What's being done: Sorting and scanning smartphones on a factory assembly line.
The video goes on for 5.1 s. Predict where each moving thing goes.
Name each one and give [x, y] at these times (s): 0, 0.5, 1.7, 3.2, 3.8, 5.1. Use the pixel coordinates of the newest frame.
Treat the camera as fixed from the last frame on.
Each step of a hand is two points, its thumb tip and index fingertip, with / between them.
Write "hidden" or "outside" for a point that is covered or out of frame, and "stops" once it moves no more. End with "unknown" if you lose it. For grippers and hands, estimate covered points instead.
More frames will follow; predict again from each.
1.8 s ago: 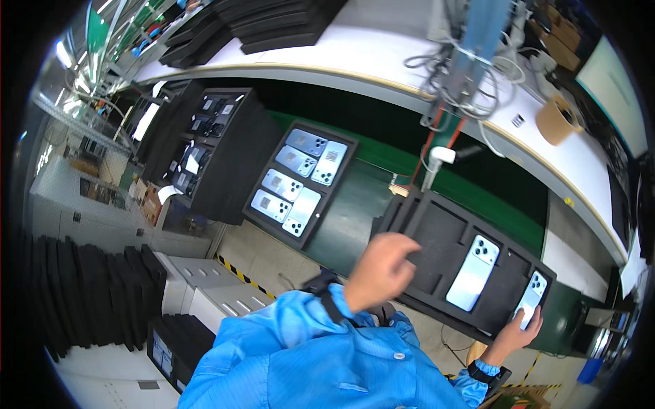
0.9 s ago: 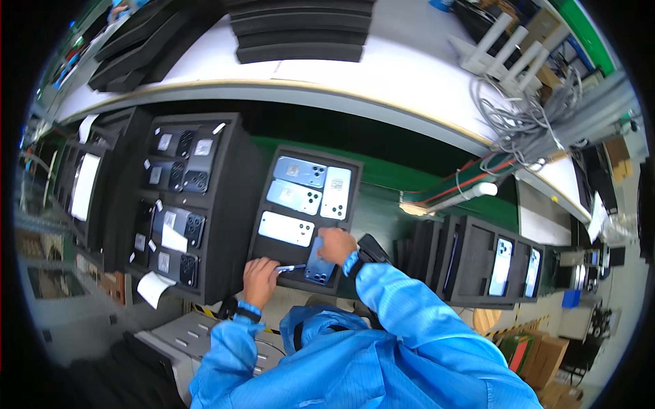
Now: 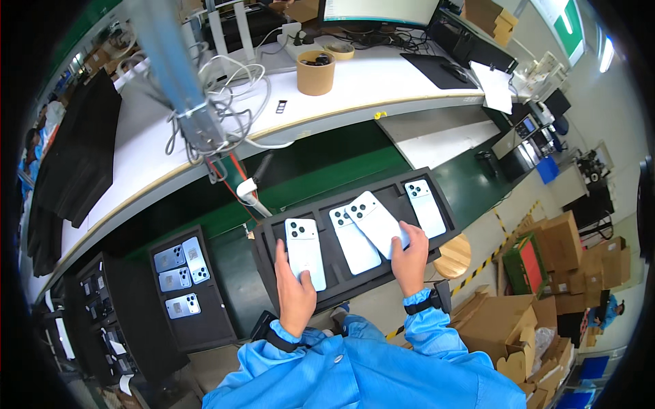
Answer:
light blue smartphone: [305, 255] [304, 254] [285, 266] [285, 266] [285, 266] hidden
light blue smartphone: [195, 260] [195, 260] [195, 260] [195, 260] [195, 260] [248, 271]
black four-slot foam tray: [358, 240] [358, 240] [347, 237] [326, 247] [326, 247] hidden
black four-slot foam tray: hidden hidden [68, 140] [146, 251] [355, 241] [335, 250]
left hand: [303, 274]/[281, 243] [294, 267]/[263, 244] [254, 265]/[275, 265] [154, 356]/[136, 333] [256, 284]/[242, 269] [187, 309]/[179, 287]
right hand: [397, 240]/[406, 223] [374, 245]/[393, 218] [419, 205]/[406, 209] [315, 277]/[310, 273] [439, 201]/[443, 188] [262, 281]/[272, 273]

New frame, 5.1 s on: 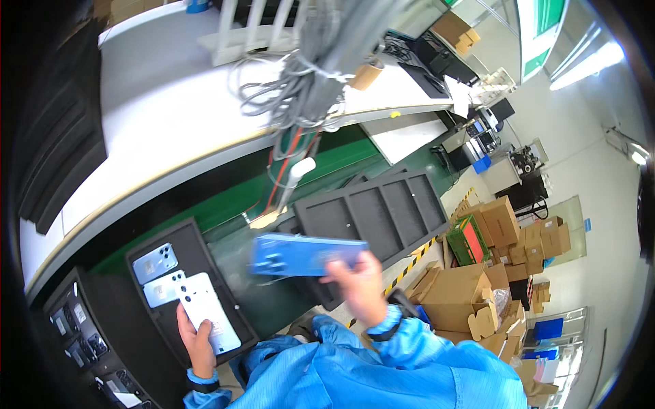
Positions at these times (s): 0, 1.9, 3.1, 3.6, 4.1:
light blue smartphone: [208, 313] [370, 225] stops
light blue smartphone: [309, 256] [419, 200] stops
light blue smartphone: [165, 289] [190, 362] [335, 249] stops
light blue smartphone: [155, 263] [139, 282] [397, 212] stops
wide shallow black foam tray: [189, 294] [189, 294] [187, 308] [159, 377] hidden
left hand: [206, 322]/[187, 298] [179, 358]/[173, 348] [232, 341]/[236, 343] outside unknown
right hand: [330, 262]/[332, 253] [151, 279]/[153, 276] [330, 331]/[328, 339] [287, 367]/[280, 367] [250, 346]/[246, 346]

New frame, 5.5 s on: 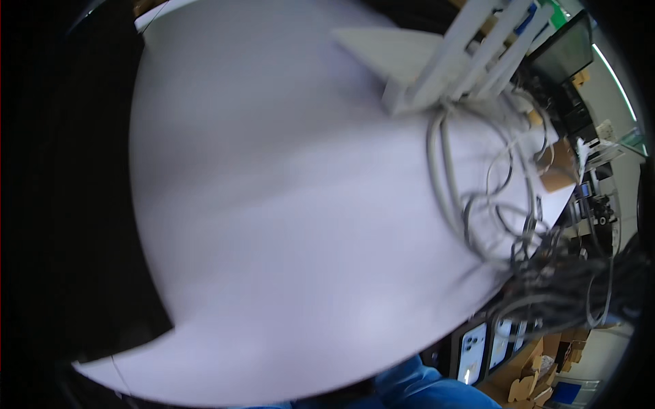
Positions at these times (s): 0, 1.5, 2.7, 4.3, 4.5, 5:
stack of foam trays with black phones: hidden [306, 381] outside stops
handwritten white paper note: hidden [252, 305] [259, 337] [272, 342] [273, 344] [270, 349]
left hand: [272, 199]/[267, 194] outside outside/[261, 399] [276, 405]/[250, 396] stops
right hand: [355, 269]/[348, 263] [367, 383]/[363, 373] [309, 378]/[300, 364] [319, 359]/[307, 346] stops

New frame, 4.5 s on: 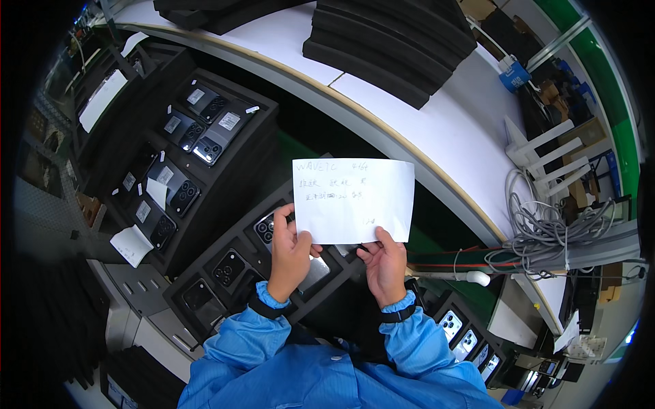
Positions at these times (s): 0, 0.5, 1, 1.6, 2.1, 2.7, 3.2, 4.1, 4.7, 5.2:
handwritten white paper note: [353, 201] [351, 200] [392, 192] [421, 193] [413, 196] [379, 177] [370, 189] stops
stack of empty black foam trays: [389, 47] [389, 47] [389, 47] [389, 47] [389, 47] [389, 47] [389, 47] [381, 22] [368, 20] [358, 17]
left hand: [306, 233]/[299, 207] [305, 229]/[299, 207] [341, 234]/[327, 206] [360, 207]/[335, 182] [340, 213]/[319, 174] [349, 210]/[321, 173] [255, 213]/[236, 189] [248, 243]/[241, 232] [244, 240]/[237, 231] [238, 240]/[230, 235]
right hand: [381, 228]/[375, 220] [379, 228]/[373, 220] [418, 226]/[414, 217] [446, 230]/[439, 221] [437, 225]/[431, 219] [404, 193]/[397, 196] [437, 192]/[442, 165] [458, 35]/[429, 33] [439, 20]/[419, 27] [463, 38]/[439, 50]

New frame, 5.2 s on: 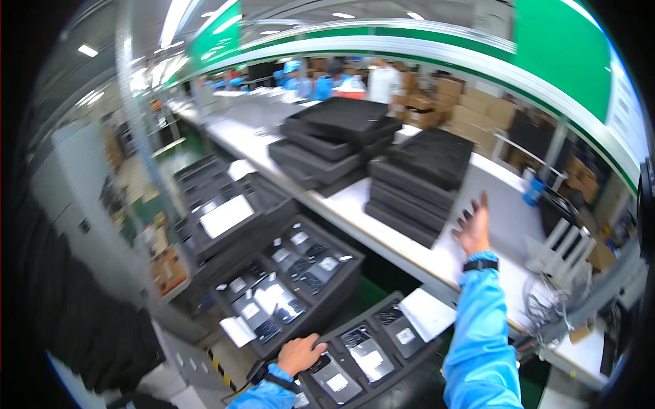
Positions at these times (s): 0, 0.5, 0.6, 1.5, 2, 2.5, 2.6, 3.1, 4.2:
stack of foam trays with black phones: [356, 363] [356, 363] [356, 363] [355, 362] [341, 354] [359, 396] [361, 395] [357, 393] [500, 261]
handwritten white paper note: [427, 313] [427, 313] [427, 313] [427, 313] [420, 300] [405, 323] [406, 329] [398, 322] [527, 162]
left hand: [326, 345]/[318, 341] [327, 344]/[318, 340] [327, 345]/[317, 341] [289, 362]/[283, 351] [261, 353]/[275, 355] [305, 405]/[315, 406] [309, 399]/[319, 401] [279, 396]/[293, 396] [452, 226]/[460, 224]
right hand: [487, 192]/[475, 200] [458, 168]/[444, 175] [454, 167]/[440, 174] outside [340, 401]/[323, 402] outside outside outside [537, 323]/[531, 310]

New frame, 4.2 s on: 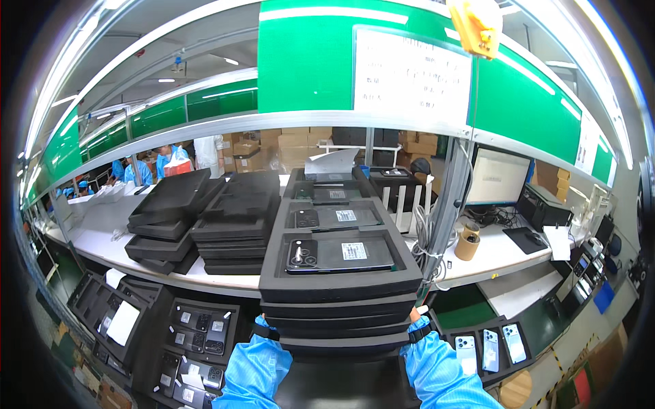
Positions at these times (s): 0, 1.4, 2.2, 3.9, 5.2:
light blue smartphone: [490, 350] [490, 350] [490, 350] [470, 353] [463, 341]
black four-slot foam tray: [483, 351] [483, 351] [483, 351] [483, 351] [436, 359]
stack of foam trays with black phones: [338, 251] [330, 219] stops
left hand: [284, 248]/[294, 242] [311, 277]/[299, 269] outside [499, 361]/[479, 354] [388, 386]/[393, 386]
right hand: [408, 272]/[396, 266] [394, 271]/[401, 263] outside [512, 334]/[503, 330] [471, 311]/[463, 316]

